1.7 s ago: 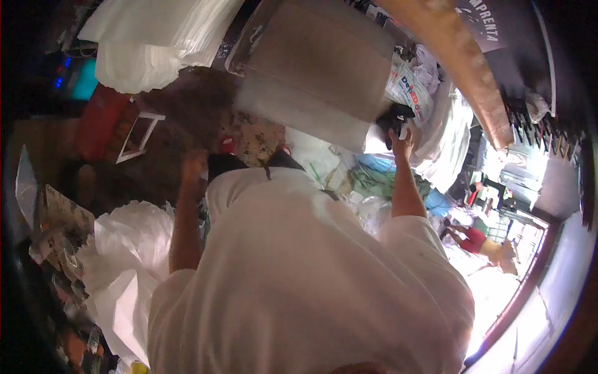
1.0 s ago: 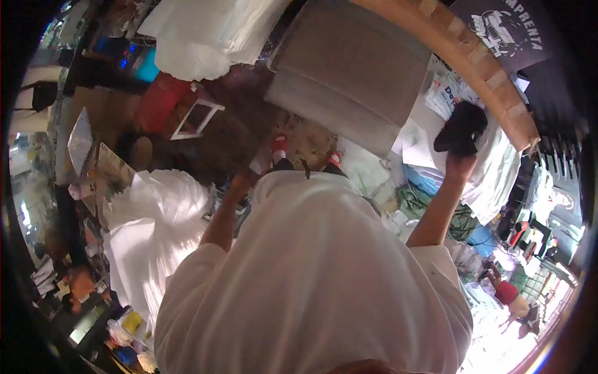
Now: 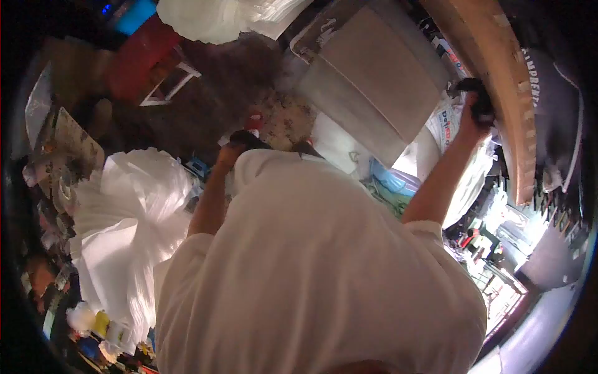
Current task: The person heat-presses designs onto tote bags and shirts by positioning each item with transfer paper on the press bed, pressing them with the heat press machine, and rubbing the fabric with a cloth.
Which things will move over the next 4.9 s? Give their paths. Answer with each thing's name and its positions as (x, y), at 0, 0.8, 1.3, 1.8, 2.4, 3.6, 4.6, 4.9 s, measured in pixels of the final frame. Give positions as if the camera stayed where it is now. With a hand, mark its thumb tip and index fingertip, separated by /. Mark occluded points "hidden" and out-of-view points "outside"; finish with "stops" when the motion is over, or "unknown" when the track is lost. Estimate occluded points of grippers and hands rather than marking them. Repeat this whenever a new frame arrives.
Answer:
black cloth: (477, 98) (442, 35) (463, 77) (493, 154) (484, 179) (394, 176) (444, 178) (421, 147)
left hand: (243, 151)/(239, 148) (245, 142)/(241, 141) (234, 148)/(229, 150) (252, 130)/(250, 133) (249, 135)/(246, 137) (258, 159)/(252, 160) (437, 205)/(470, 176) (406, 148)/(411, 126)
right hand: (495, 105)/(493, 91) (462, 39)/(449, 22) (479, 74)/(474, 62) (509, 155)/(507, 135) (501, 186)/(506, 172) (401, 173)/(397, 167) (447, 162)/(441, 153) (425, 167)/(441, 135)

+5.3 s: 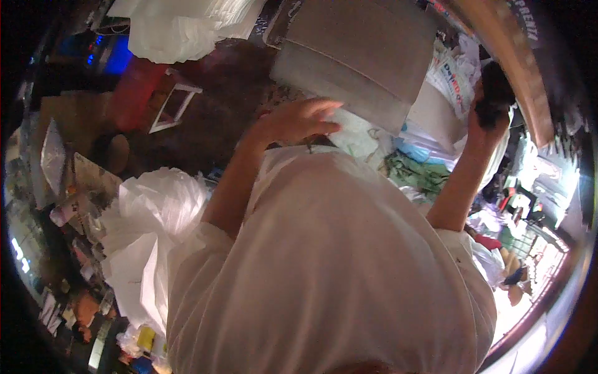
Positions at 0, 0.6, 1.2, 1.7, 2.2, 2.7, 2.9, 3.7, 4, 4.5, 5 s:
black cloth: (493, 93) (487, 61) outside outside (462, 31) (440, 14) (429, 7) (416, 5) (508, 102) hidden hidden
left hand: (336, 125)/(335, 104) (250, 141)/(250, 142) (246, 143)/(246, 144) (244, 147)/(245, 149) (242, 145)/(242, 148) (243, 164)/(244, 158) (241, 162)/(243, 156) (245, 143)/(243, 146) (248, 138)/(249, 141) (244, 129)/(243, 133) (244, 156)/(243, 157)
right hand: (494, 94)/(492, 76) (498, 60)/(480, 35) outside outside (468, 16)/(465, 13) outside outside outside (512, 108)/(512, 89) outside outside

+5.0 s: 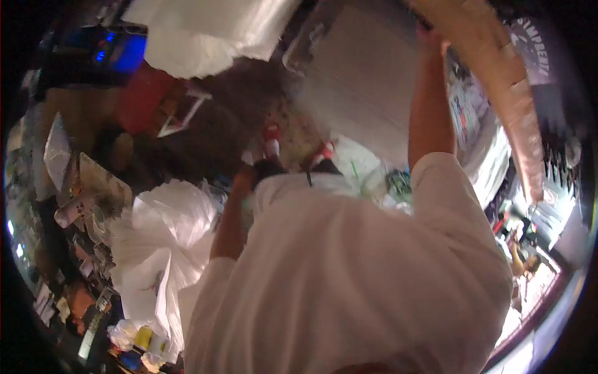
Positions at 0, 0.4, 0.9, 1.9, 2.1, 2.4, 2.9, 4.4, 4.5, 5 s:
black cloth: hidden hidden (463, 170) (407, 151) (430, 151) (438, 139) stops
white tote bag: (490, 159) (490, 159) (490, 159) (490, 159) (490, 159) (505, 183) (502, 175) (433, 144) (431, 141) (426, 131)
left hand: (254, 173)/(253, 173) (244, 164)/(246, 170) (308, 102)/(307, 106) (432, 176)/(433, 151) (449, 179)/(443, 157) (417, 173)/(410, 163) (395, 171)/(392, 164) (309, 78)/(345, 91) (303, 87)/(349, 92) (319, 129)/(325, 133)
right hand: (447, 22)/(442, 11) (426, 36)/(424, 24) (469, 182)/(468, 169) (455, 189)/(448, 168) (450, 176)/(456, 156) (462, 174)/(468, 182) (457, 185)/(464, 192) (413, 160)/(418, 158) (409, 151)/(409, 150) (419, 140)/(419, 142)

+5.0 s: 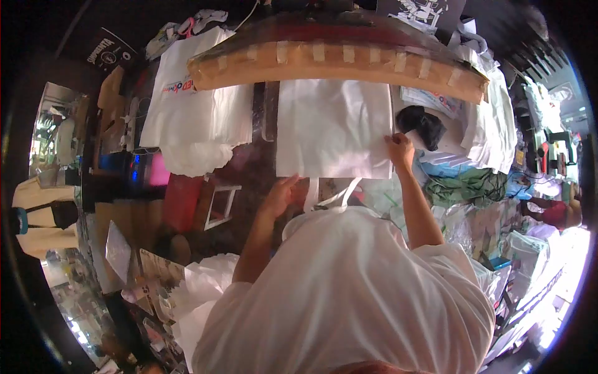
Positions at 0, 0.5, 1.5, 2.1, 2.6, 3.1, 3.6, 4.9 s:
logo transfer sheet: (432, 101) (432, 101) (432, 101) (425, 91) (426, 91) (340, 162) (333, 98) (334, 100)
left hand: (288, 174)/(304, 175) (282, 166)/(280, 173) (355, 154)/(343, 128) (338, 158)/(336, 150) (346, 155)/(341, 143) (360, 154)/(342, 124) (355, 158)/(340, 125) (352, 146)/(342, 115)
right hand: (388, 138)/(392, 139) (385, 136)/(392, 136) (428, 90)/(425, 87) (418, 77)/(412, 72) (424, 73)/(423, 72) (369, 129)/(366, 125) (367, 105)/(372, 102) (481, 24)/(486, 24)

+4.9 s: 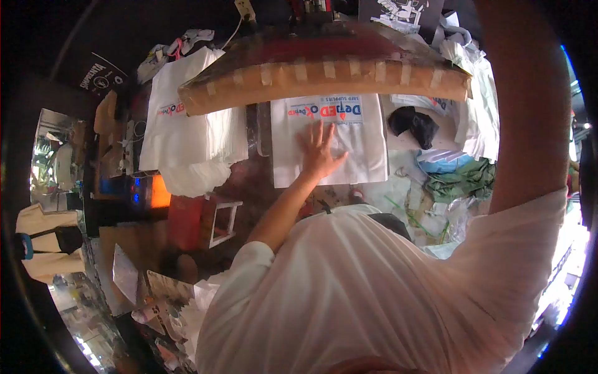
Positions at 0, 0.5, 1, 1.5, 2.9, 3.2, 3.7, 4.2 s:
black cloth: (413, 125) (413, 125) (413, 125) (413, 125) (414, 119) (418, 119) (432, 124) (431, 155)
red heat press upper platen with handle: (322, 51) (326, 56) (316, 111) (324, 110) (317, 57) stops
left hand: (346, 154)/(333, 125) (344, 154)/(332, 126) (333, 216)/(357, 171) (343, 150)/(328, 116) (272, 212)/(281, 207) (303, 182)/(309, 181) (312, 173)/(315, 178) (315, 179)/(316, 182)
right hand: (460, 17)/(466, 17) outside (316, 159)/(336, 132) (331, 159)/(330, 145) (402, 117)/(421, 112) (409, 124)/(423, 119) (433, 131)/(433, 124) (440, 146)/(442, 141)

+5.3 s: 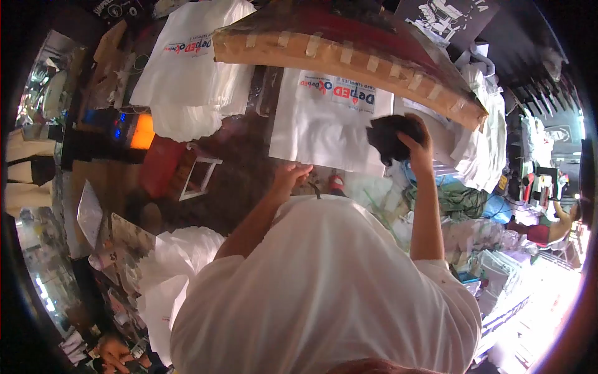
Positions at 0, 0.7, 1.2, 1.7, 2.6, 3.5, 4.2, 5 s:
black cloth: (393, 137) (345, 91) (315, 94) (338, 96) (314, 91) (367, 99) (358, 95) (327, 89)
left hand: (309, 168)/(308, 172) (266, 190)/(266, 195) (243, 156)/(245, 159) (248, 147)/(250, 151) (276, 144)/(268, 140) (300, 110)/(290, 93) (294, 109)/(292, 96) (293, 104)/(297, 96)
right hand: (400, 135)/(406, 116) (326, 97)/(326, 83) (302, 100)/(298, 86) (321, 99)/(324, 84) (302, 88)/(301, 76) (362, 97)/(363, 85) (352, 89)/(354, 79) (299, 96)/(301, 87)

